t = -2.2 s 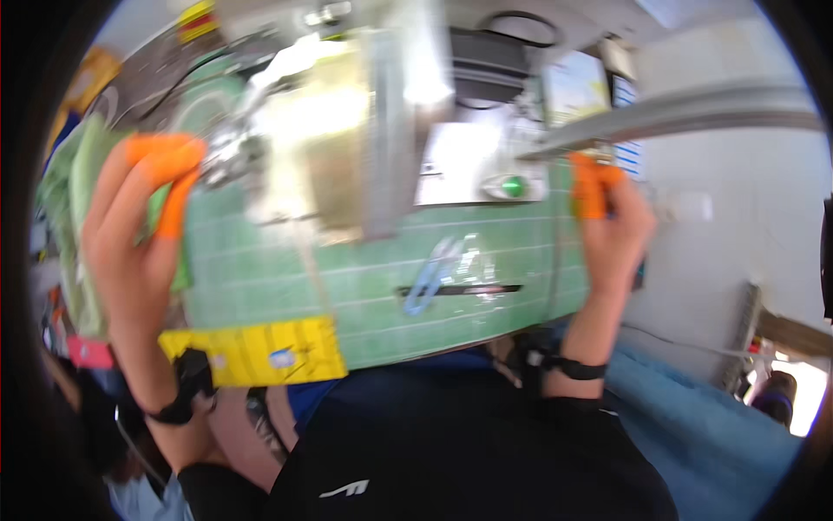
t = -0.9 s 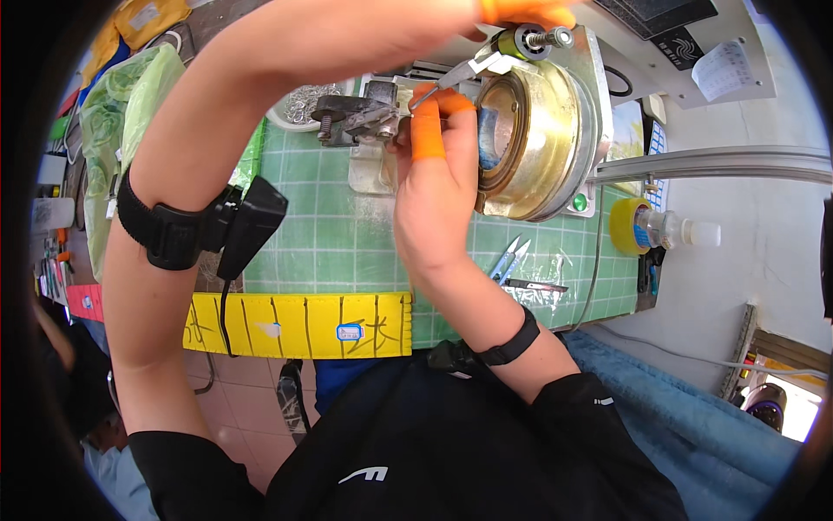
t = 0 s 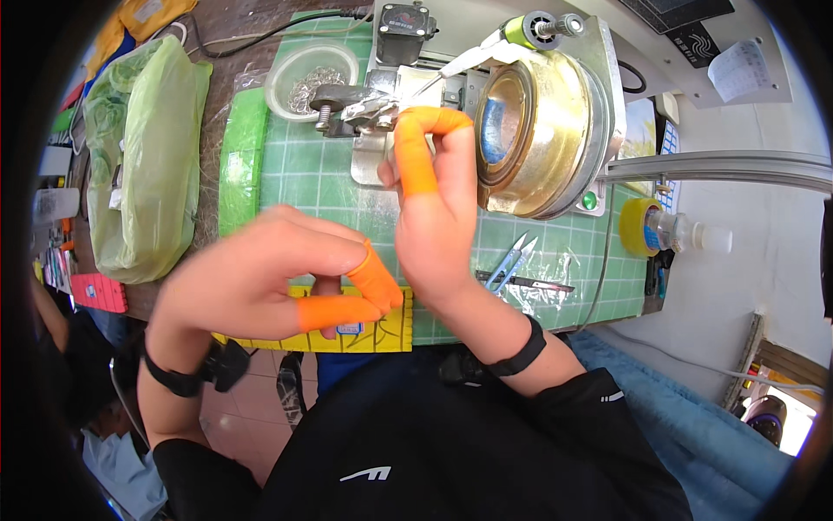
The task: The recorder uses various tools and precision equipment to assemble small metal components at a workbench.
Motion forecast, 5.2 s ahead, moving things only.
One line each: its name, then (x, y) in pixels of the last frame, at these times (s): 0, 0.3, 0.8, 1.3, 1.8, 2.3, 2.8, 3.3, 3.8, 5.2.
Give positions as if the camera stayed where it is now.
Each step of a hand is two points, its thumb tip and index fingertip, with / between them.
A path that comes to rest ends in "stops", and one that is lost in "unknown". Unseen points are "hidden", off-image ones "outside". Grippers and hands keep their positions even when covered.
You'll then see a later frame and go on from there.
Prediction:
wooden cotton swab: (409, 220) (409, 220) (409, 220) (409, 220) (493, 230) (501, 222) (415, 220) stops
left hand: (362, 318)/(367, 299) (407, 52)/(432, 29) (378, 313)/(389, 301) (406, 282)/(409, 268) (401, 277)/(406, 265) (401, 280)/(402, 265) (387, 275)/(391, 263) (239, 103)/(258, 76) (322, 78)/(329, 64) (303, 194)/(308, 109)
right hand: (413, 121)/(408, 111) (431, 64)/(425, 61) (412, 269)/(399, 247) (424, 250)/(413, 237) (501, 287)/(494, 239) (500, 299)/(496, 250) (529, 254)/(553, 198) (671, 247)/(660, 212) (659, 239)/(638, 219) (630, 226)/(602, 213)

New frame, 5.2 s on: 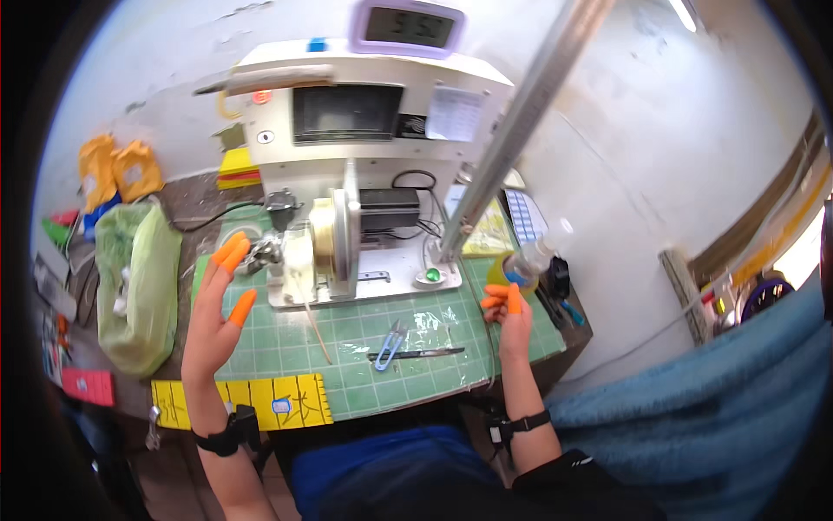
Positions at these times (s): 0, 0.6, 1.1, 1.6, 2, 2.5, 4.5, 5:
left hand: (254, 294)/(253, 242) (260, 294)/(262, 241) (270, 296)/(273, 241) (251, 285)/(260, 233) (257, 288)/(261, 235) (252, 294)/(258, 241) (275, 296)/(274, 240) (279, 296)/(278, 241)
right hand: (520, 283)/(494, 287) (525, 286)/(496, 291) (529, 287)/(502, 290) (558, 484)/(551, 468) (582, 468)/(555, 425) (660, 463)/(629, 445) unknown

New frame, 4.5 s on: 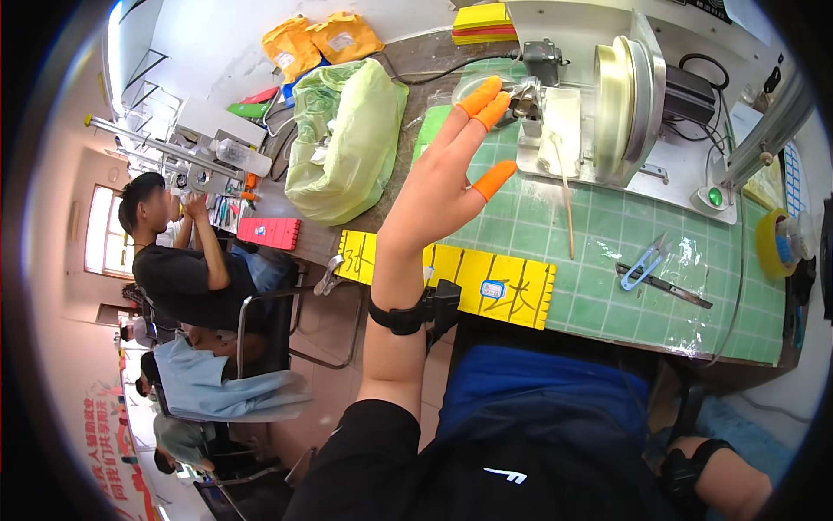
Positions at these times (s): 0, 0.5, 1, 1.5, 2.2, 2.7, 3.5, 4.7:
blue thread snips: (644, 263) (644, 263) (644, 263) (644, 263) (641, 279) (689, 257) (645, 258) (566, 134)
left hand: (504, 166)/(510, 98) (509, 167)/(515, 99) (507, 167)/(513, 101) (515, 144)/(520, 100) (533, 94)/(529, 87) (540, 66)/(548, 69) (529, 92)/(529, 90) (527, 97)/(524, 91)

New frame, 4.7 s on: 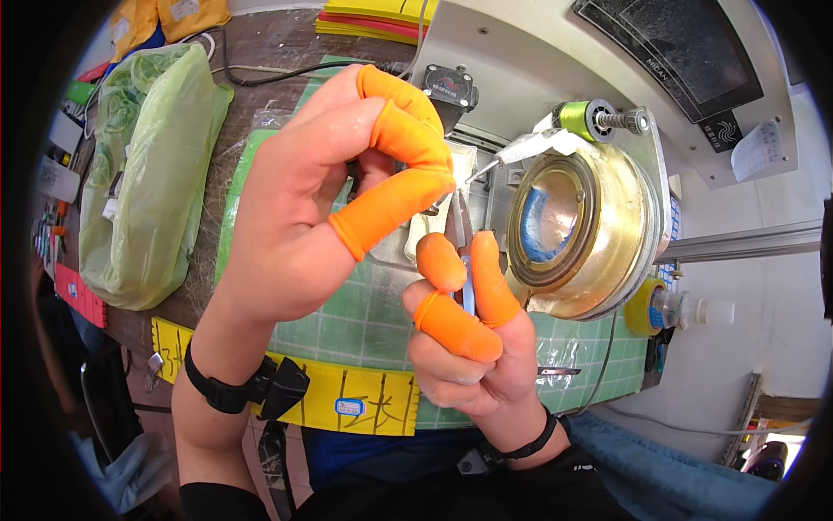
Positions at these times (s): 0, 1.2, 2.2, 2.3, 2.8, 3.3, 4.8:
blue thread snips: (463, 247) (541, 418) (543, 348) stops
left hand: (424, 193)/(422, 180) (254, 273)/(280, 227) (333, 215)/(368, 128) (335, 200)/(395, 123) (356, 208)/(381, 158) (363, 222)/(383, 209) (419, 224)/(415, 204)
right hand: (488, 235)/(457, 275) (554, 430)/(525, 403) (488, 373)/(490, 328) (415, 414)/(396, 320) (422, 212)/(423, 199) (403, 198)/(406, 187) (416, 277)/(371, 281)

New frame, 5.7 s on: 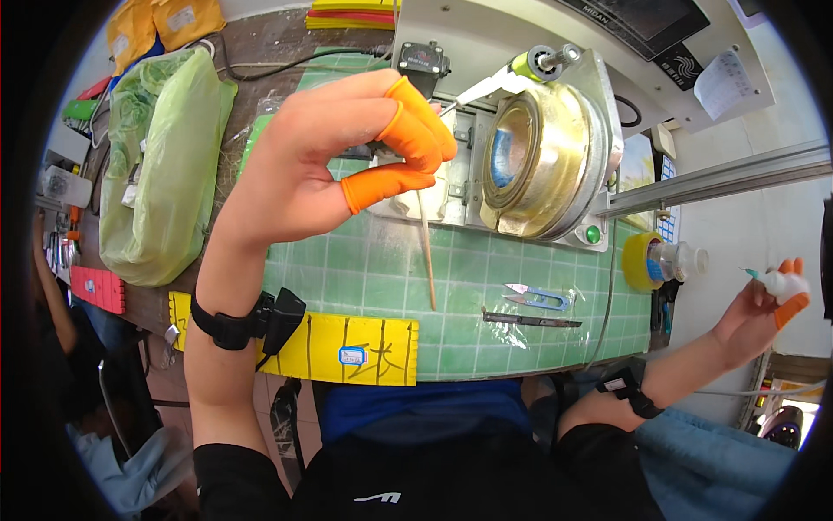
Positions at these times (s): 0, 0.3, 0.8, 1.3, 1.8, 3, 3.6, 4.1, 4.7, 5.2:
dark metal tweezers: (532, 320) (532, 320) (532, 320) (532, 320) (532, 320) (532, 320) (532, 320) (520, 322) (648, 337) (663, 284)
white needle-tip glue bottle: (784, 283) (701, 137) (616, 107) (604, 106) (604, 107) (760, 294) hidden hidden hidden hidden
left hand: (421, 179)/(413, 168) (417, 180)/(412, 167) (421, 183)/(415, 167) (421, 185)/(414, 167) (421, 185)/(412, 169) (355, 155)/(357, 137) (361, 151)/(359, 135) (399, 167)/(395, 152) (410, 172)/(411, 158) (408, 175)/(414, 162)
right hand: (794, 298)/(789, 261) (771, 158)/(709, 84) (676, 107)/(627, 67) (633, 108)/(613, 65) (631, 118)/(616, 68) (777, 308)/(760, 267) (715, 265)/(715, 263) (534, 334)/(537, 322) (704, 346)/(680, 314) (754, 294)/(739, 252)

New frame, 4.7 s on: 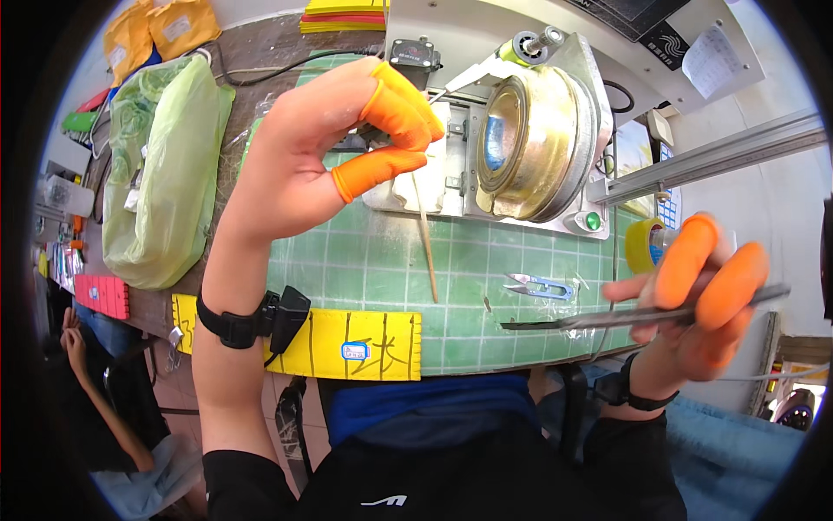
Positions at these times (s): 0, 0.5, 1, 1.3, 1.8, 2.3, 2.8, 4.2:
dark metal tweezers: (647, 314) (659, 261) (630, 163) (611, 164) (598, 170) (641, 188) (537, 312) (537, 312)
right hand: (706, 321)/(680, 291) (754, 264)/(735, 223) (685, 184)/(697, 104) (531, 173)/(582, 97) (508, 187)/(549, 116) (561, 218)/(606, 155) (550, 301)/(551, 281) (599, 491)/(597, 401)

